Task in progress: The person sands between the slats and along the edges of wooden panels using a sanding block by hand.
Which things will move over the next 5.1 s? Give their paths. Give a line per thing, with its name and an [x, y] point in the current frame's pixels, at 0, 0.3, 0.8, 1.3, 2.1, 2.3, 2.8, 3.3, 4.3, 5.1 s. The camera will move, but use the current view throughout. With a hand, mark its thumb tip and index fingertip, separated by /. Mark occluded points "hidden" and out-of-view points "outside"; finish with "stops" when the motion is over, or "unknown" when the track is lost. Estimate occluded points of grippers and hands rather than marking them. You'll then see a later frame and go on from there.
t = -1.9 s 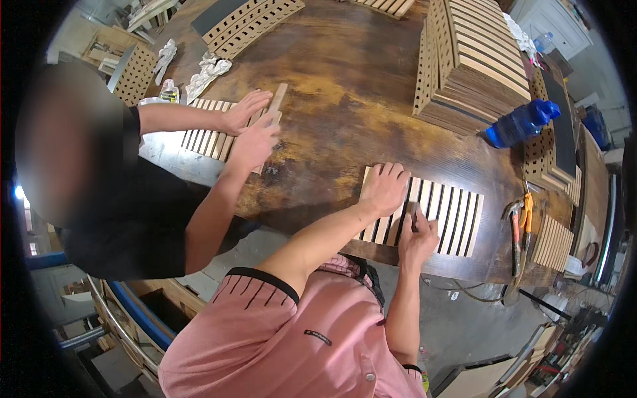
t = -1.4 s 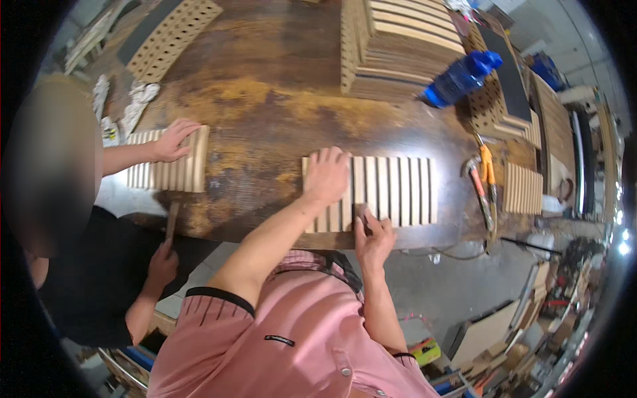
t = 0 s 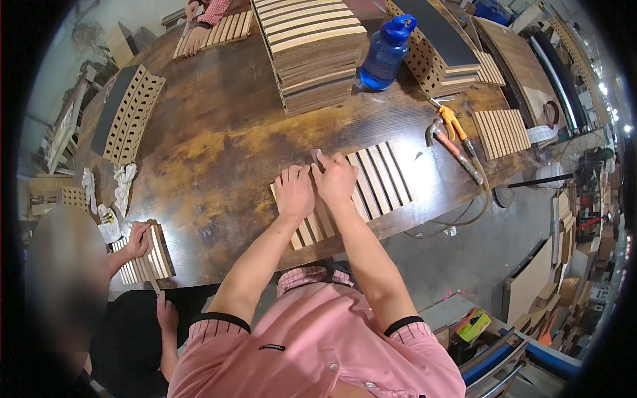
small sanding block: [317, 159] [339, 210] [346, 230] [344, 205] [319, 151] [342, 156] [343, 197] [353, 220] [351, 199] [350, 208]
left hand: [307, 180]/[307, 167] [308, 182]/[307, 167] [307, 181]/[307, 168] [308, 182]/[307, 169] [307, 181]/[307, 167] [309, 180]/[307, 167] [307, 182]/[306, 168] [308, 179]/[305, 167] [322, 182]/[315, 160] [318, 181]/[313, 157]
right hand: [316, 166]/[319, 153] [335, 218]/[336, 204] [345, 235]/[346, 222] [345, 209]/[348, 201] [323, 151]/[326, 144] [339, 160]/[343, 149] [342, 201]/[344, 193] [354, 225]/[356, 214] [349, 204]/[350, 190] [350, 212]/[351, 198]

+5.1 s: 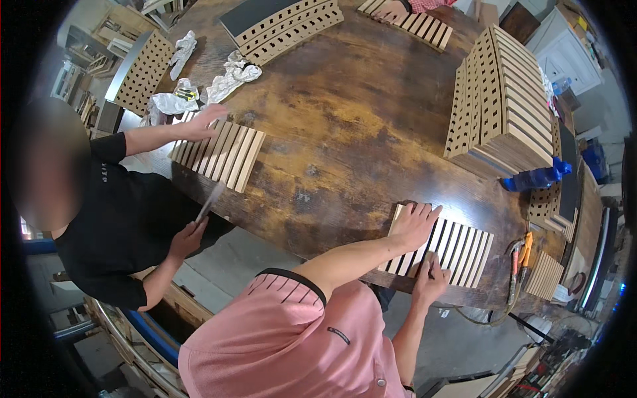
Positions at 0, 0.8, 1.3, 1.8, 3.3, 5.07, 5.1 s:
small sanding block: [430, 261] [435, 255] [427, 257] [434, 231] [438, 229] [433, 243] [435, 236]
left hand: [426, 223]/[437, 203] [431, 225]/[431, 215] [421, 220]/[423, 211] [418, 219]/[421, 210] [429, 224]/[430, 212] [425, 226]/[427, 217] [423, 227]/[425, 219]
right hand: [428, 264]/[437, 254] [428, 258]/[438, 250] [424, 263]/[434, 254] [431, 234]/[440, 225] [434, 232]/[442, 223] [429, 244]/[436, 235] [431, 238]/[436, 230]

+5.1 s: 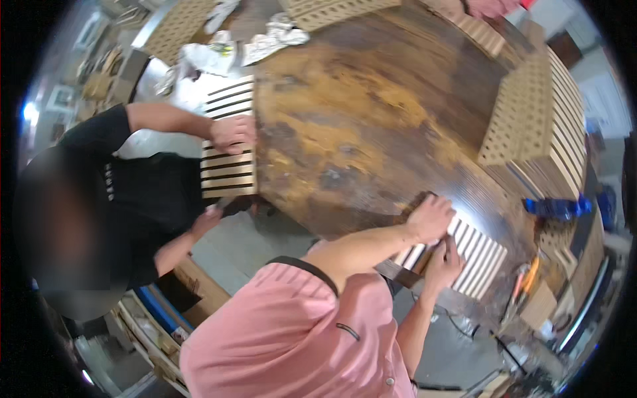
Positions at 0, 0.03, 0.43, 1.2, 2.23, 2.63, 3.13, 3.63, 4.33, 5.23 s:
small sanding block: [448, 243] [451, 236] [433, 245] [419, 257] [430, 245] [448, 209] [433, 267] [434, 221] [444, 205] [419, 262]
left hand: [443, 224]/[446, 216] [441, 224]/[444, 217] [433, 212]/[445, 200] [433, 206]/[442, 199] [432, 204]/[444, 192] [433, 204]/[446, 191] [433, 203]/[442, 192] [426, 201]/[427, 198] stops
right hand: [444, 244]/[452, 235] [447, 238]/[453, 230] [429, 249]/[439, 242] [421, 267]/[428, 262] [429, 251]/[433, 247] [449, 214]/[453, 211] [429, 271]/[439, 266] [430, 224]/[439, 221] [440, 208]/[448, 204] [413, 267]/[425, 261]

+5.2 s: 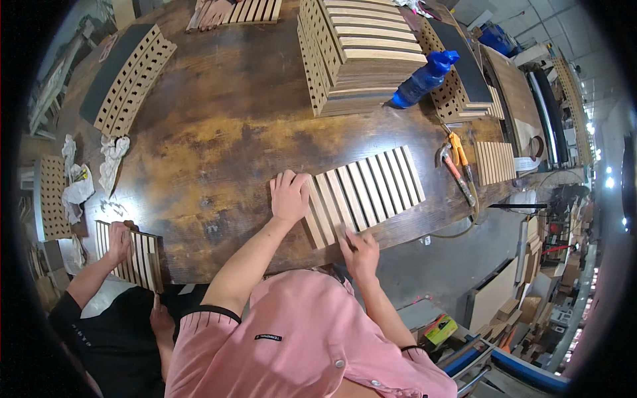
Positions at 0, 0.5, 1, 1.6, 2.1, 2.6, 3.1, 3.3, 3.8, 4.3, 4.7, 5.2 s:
small sanding block: [342, 233] [344, 221] [338, 194] [340, 206] [336, 189] [335, 174] [364, 234] [343, 212] [325, 202] [337, 217] [334, 209] [327, 177]
slatted wooden panel: [360, 193] [371, 195] [370, 195] [368, 194] [372, 194] stops
left hand: [304, 186]/[307, 178] [317, 175]/[321, 168] [316, 176]/[318, 163] [316, 176]/[318, 163] [315, 175]/[318, 163] [318, 174]/[320, 163] [316, 174]/[316, 162] [313, 180]/[309, 167] [308, 179]/[306, 171] stops
right hand: [341, 240]/[346, 228] [345, 226]/[348, 218] [340, 196]/[344, 190] [341, 210]/[345, 201] [336, 194]/[343, 185] [336, 177]/[342, 171] [360, 240]/[369, 230] [341, 218]/[348, 210] [325, 208]/[328, 197] [335, 221]/[339, 211] [334, 216]/[338, 205] [326, 184]/[330, 174]

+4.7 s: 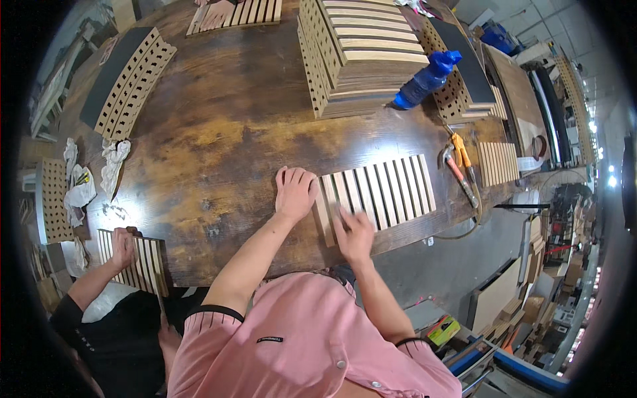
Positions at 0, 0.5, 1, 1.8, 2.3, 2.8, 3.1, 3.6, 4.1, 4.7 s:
small sanding block: [336, 212] [330, 179] [343, 238] [336, 225] [334, 217] [330, 204] [332, 206] [341, 235] [337, 220] [330, 207]
left hand: [313, 182]/[313, 179] [313, 181]/[312, 176] [313, 180]/[312, 174] [314, 182]/[311, 176] [314, 183]/[312, 177] [312, 182]/[311, 176] [318, 190]/[313, 179] [321, 203]/[312, 184] [316, 199]/[313, 185] [314, 193]/[311, 182]
right hand: [336, 219]/[341, 208] [329, 187]/[332, 176] [345, 245]/[348, 234] [337, 227]/[340, 217] [334, 225]/[337, 212] [331, 211]/[334, 203] [333, 213]/[338, 204] [340, 240]/[345, 231] [337, 228]/[342, 218] [331, 214]/[335, 203]

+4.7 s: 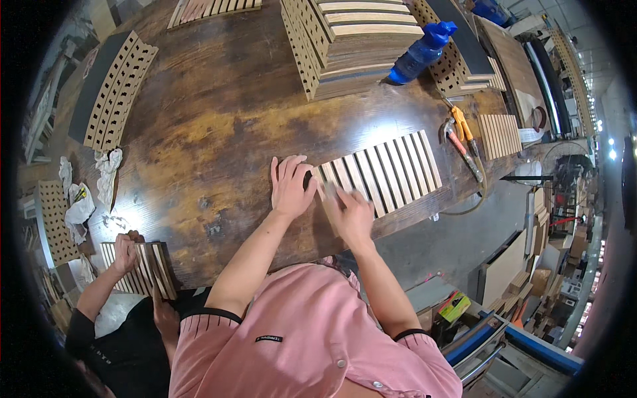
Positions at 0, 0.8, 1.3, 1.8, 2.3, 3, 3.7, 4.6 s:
small sanding block: [331, 192] [328, 206] [318, 179] [315, 165] [357, 249] [397, 264] [417, 237] [410, 225]
slatted wooden panel: [380, 177] [378, 176] [380, 178] [384, 178] [381, 180] [371, 169] [377, 178] [393, 184]
left hand: [313, 179]/[310, 167] [308, 173]/[307, 167] [307, 174]/[307, 171] [307, 171]/[306, 170] [314, 193]/[316, 178] [363, 236]/[363, 229] [404, 211]/[413, 194] [410, 208]/[421, 194]
right hand: [332, 199]/[336, 187] [328, 212]/[331, 201] [318, 188]/[322, 177] [314, 174]/[318, 163] [354, 257]/[358, 246] [398, 263]/[403, 256] [414, 236]/[423, 230] [405, 227]/[413, 220]

